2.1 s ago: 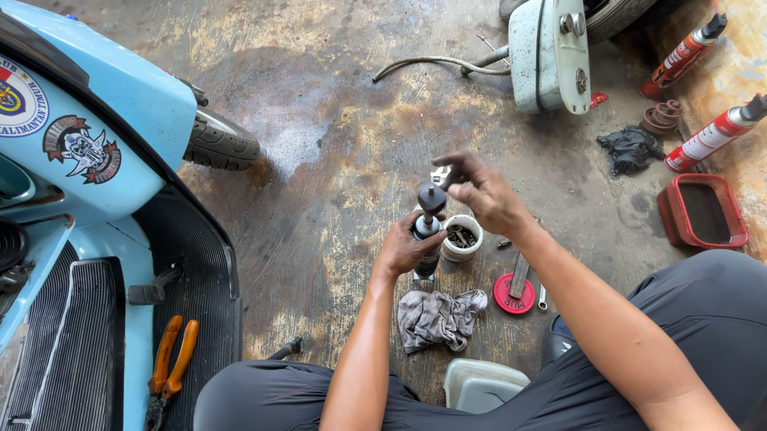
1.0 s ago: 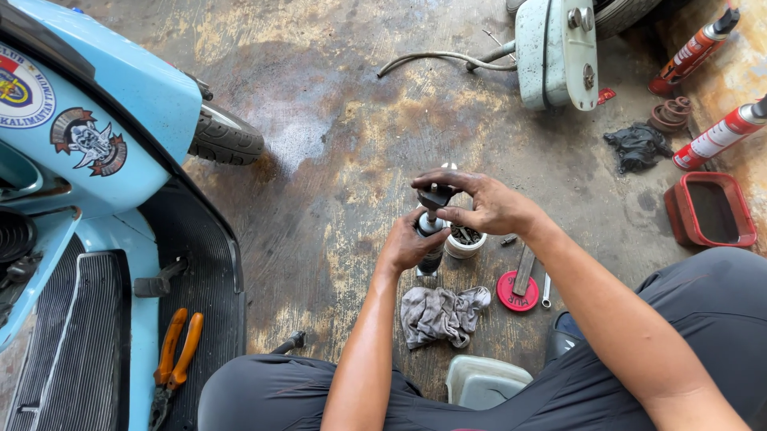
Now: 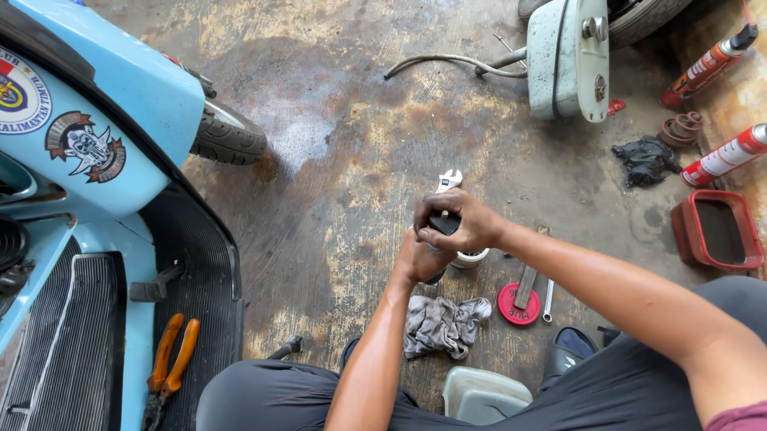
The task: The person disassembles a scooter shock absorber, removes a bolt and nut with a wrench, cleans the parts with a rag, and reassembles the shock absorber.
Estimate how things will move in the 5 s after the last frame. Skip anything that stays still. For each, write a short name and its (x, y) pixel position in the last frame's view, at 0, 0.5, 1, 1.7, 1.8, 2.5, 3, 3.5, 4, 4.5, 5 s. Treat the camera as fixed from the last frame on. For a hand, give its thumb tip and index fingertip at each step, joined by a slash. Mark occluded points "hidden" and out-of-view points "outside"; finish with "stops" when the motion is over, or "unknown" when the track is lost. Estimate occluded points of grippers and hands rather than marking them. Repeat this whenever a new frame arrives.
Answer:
scooter shock absorber with black spring: (435, 248) (440, 238) (441, 233) (448, 242) (443, 236) (439, 246) (441, 241) (439, 239) stops
grey stained rag: (442, 326) (442, 326) (442, 326) (442, 326) (442, 326) (442, 326) (442, 326) (442, 326) (442, 326) (436, 325) (489, 262)
left hand: (457, 236)/(458, 238) (464, 236)/(464, 237) (469, 237)/(466, 235) (463, 227)/(461, 222) (463, 226)/(459, 222) (463, 235)/(455, 230) (463, 238)/(460, 236) (460, 226)/(448, 231) (458, 227)/(448, 228) (461, 226)/(453, 222) (461, 225)/(455, 220)
right hand: (423, 236)/(425, 233) (423, 208)/(427, 209) (426, 198)/(429, 203) (445, 204)/(444, 176) (496, 178)/(470, 152) (432, 222)/(431, 214) (439, 174)/(427, 203) (444, 170)/(432, 200) (457, 165)/(443, 180) (460, 332)/(460, 303) (500, 237)/(486, 236)

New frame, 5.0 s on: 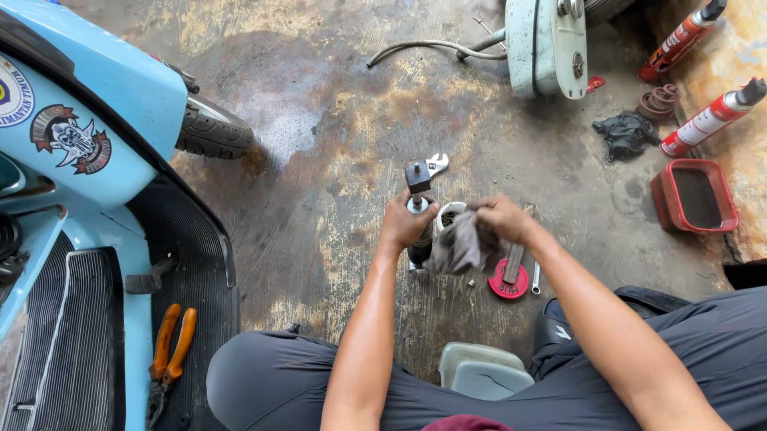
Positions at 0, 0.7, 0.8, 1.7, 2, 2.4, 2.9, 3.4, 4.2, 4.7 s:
scooter shock absorber with black spring: (418, 220) (422, 238) (421, 241) (440, 236) (438, 230) (436, 234) (430, 243) (431, 237) (447, 225) (455, 219)
grey stained rag: (465, 243) (442, 197) (430, 198) (472, 164) (489, 142) (490, 154) (446, 211) (438, 209) (444, 193) (462, 184)
left hand: (439, 210)/(433, 205) (445, 222)/(434, 211) (446, 221)/(436, 211) (462, 240)/(457, 226) (455, 238)/(453, 227) (455, 240)/(453, 230) (459, 231)/(455, 223) (444, 224)/(446, 211) (464, 234)/(458, 215) (476, 225)/(467, 206)
right hand: (477, 219)/(465, 219) (455, 168)/(454, 170) (433, 199)/(434, 170) (486, 158)/(476, 137) (518, 120)/(513, 120) (489, 151)/(499, 136) (458, 233)/(439, 186) (418, 207)/(424, 193) (430, 186)/(443, 178) (439, 185)/(459, 177)

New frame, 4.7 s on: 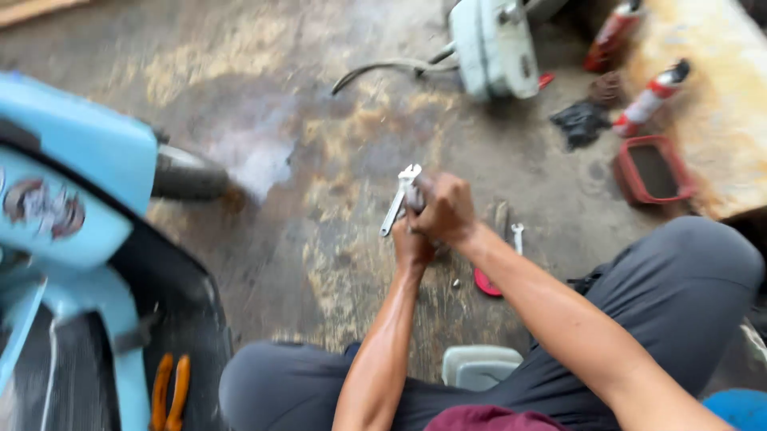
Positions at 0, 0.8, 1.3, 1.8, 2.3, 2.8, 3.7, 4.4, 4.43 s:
scooter shock absorber with black spring: (422, 230) (393, 240) (378, 238) (377, 239) (377, 237) (375, 242) (377, 243) (348, 235) (346, 233)
grey stained rag: (418, 198) (444, 212) (443, 219) (436, 228) (436, 228) (442, 251) (431, 300) stops
flat metal file: (500, 227) (500, 227) (500, 227) (500, 227) (500, 227) (500, 227) (484, 228) (462, 178) (449, 177)
left hand: (444, 232)/(432, 216) (410, 216)/(388, 216) (389, 212)/(371, 216) (378, 208)/(369, 216) (383, 218)/(366, 215) (381, 213)/(364, 214) (379, 213)/(366, 213) (345, 213)/(332, 213) (343, 213)/(330, 213)
right hand: (399, 202)/(415, 192) (458, 157)/(462, 167) (446, 176)/(450, 184) (436, 185)/(440, 195) (434, 189)/(437, 200) (430, 223)/(435, 225) (473, 260)/(486, 247) (453, 212)/(465, 190) (444, 213)/(454, 192)

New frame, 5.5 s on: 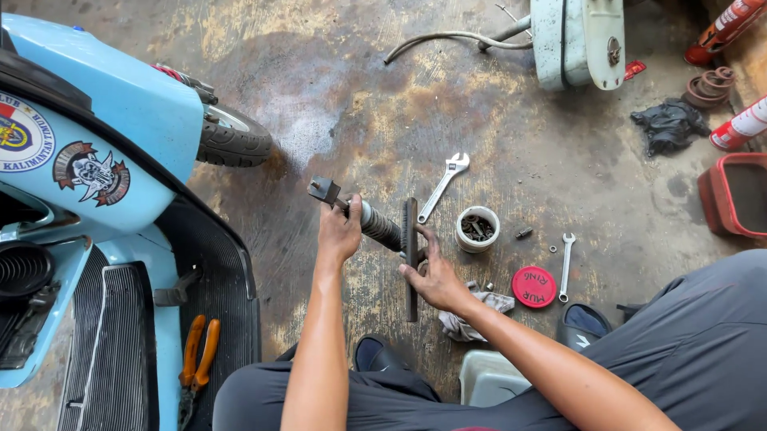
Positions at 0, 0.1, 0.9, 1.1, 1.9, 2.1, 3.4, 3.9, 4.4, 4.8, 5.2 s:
scooter shock absorber with black spring: (374, 224) (370, 222) (362, 218) (359, 218) (363, 222) (362, 225) (374, 217) (379, 214) stops
flat metal file: (411, 259) (400, 268) (379, 236) (376, 268) (384, 280) (383, 253) (394, 266) (400, 243) (400, 247) (401, 237) (395, 261)
left hand: (361, 196)/(358, 200) (363, 203)/(357, 204) (362, 208)/(354, 207) (360, 204)/(352, 204) (362, 207)/(356, 204) (363, 211)/(356, 208) (379, 204)/(361, 207) (390, 207)/(366, 209) (392, 202)/(366, 207) (388, 199)/(368, 207) (385, 192)/(364, 204)
right hand: (406, 266)/(419, 227) (393, 280)/(408, 237) (369, 264)/(386, 220) (368, 271)/(382, 226) (373, 273)/(393, 236) (371, 265)/(388, 232) (378, 273)/(396, 238) (384, 257)/(410, 221) (382, 260)/(404, 221) stops

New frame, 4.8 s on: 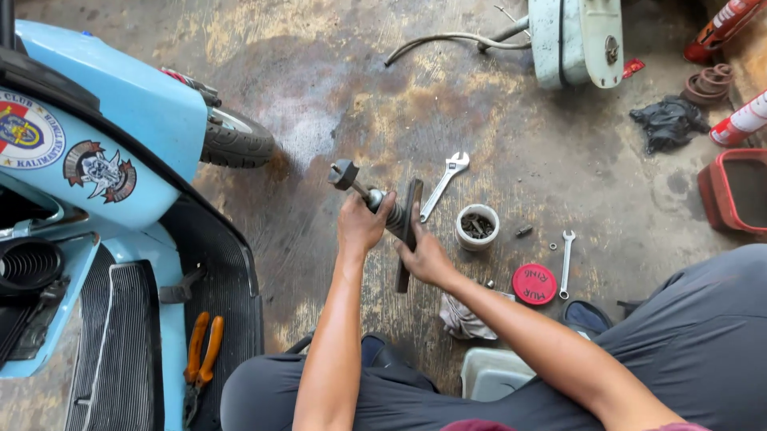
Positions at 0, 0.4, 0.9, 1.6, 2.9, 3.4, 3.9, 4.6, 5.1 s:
scooter shock absorber with black spring: (385, 208) (387, 211) (390, 217) (397, 212) (457, 204) (442, 202) stops
flat metal file: (409, 235) (403, 259) (400, 277) (505, 209) (646, 224) (473, 212) (444, 252) (440, 258) (452, 239)
white plastic jar of nuts and bolts: (477, 226) (477, 226) (477, 226) (476, 223) (618, 251) (639, 244) stops
left hand: (395, 198)/(375, 206) (392, 191)/(370, 203) (392, 194)/(371, 204) (397, 196)/(373, 203) (463, 178)/(448, 182) (446, 189)/(431, 187) stops
right hand: (392, 259)/(411, 220) (388, 264)/(409, 221) (388, 273)/(411, 233) (494, 228)/(516, 219) (626, 243)/(651, 242) (468, 222)/(482, 199) (433, 250)/(458, 228) (425, 260)/(446, 243) (435, 248)/(454, 238)

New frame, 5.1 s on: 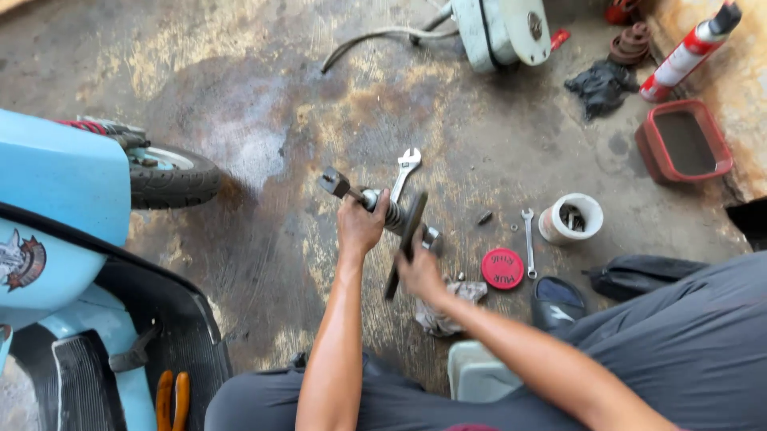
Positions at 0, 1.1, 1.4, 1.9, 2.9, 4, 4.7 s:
flat metal file: (405, 244) (407, 248) (402, 256) (404, 266) (400, 260) (416, 237) (417, 239)
right hand: (389, 257)/(408, 243) (392, 257)/(412, 222) (388, 258)/(412, 224) (391, 262)/(418, 224) (385, 262)/(414, 227) (398, 250)/(427, 219) (401, 245)/(430, 216)

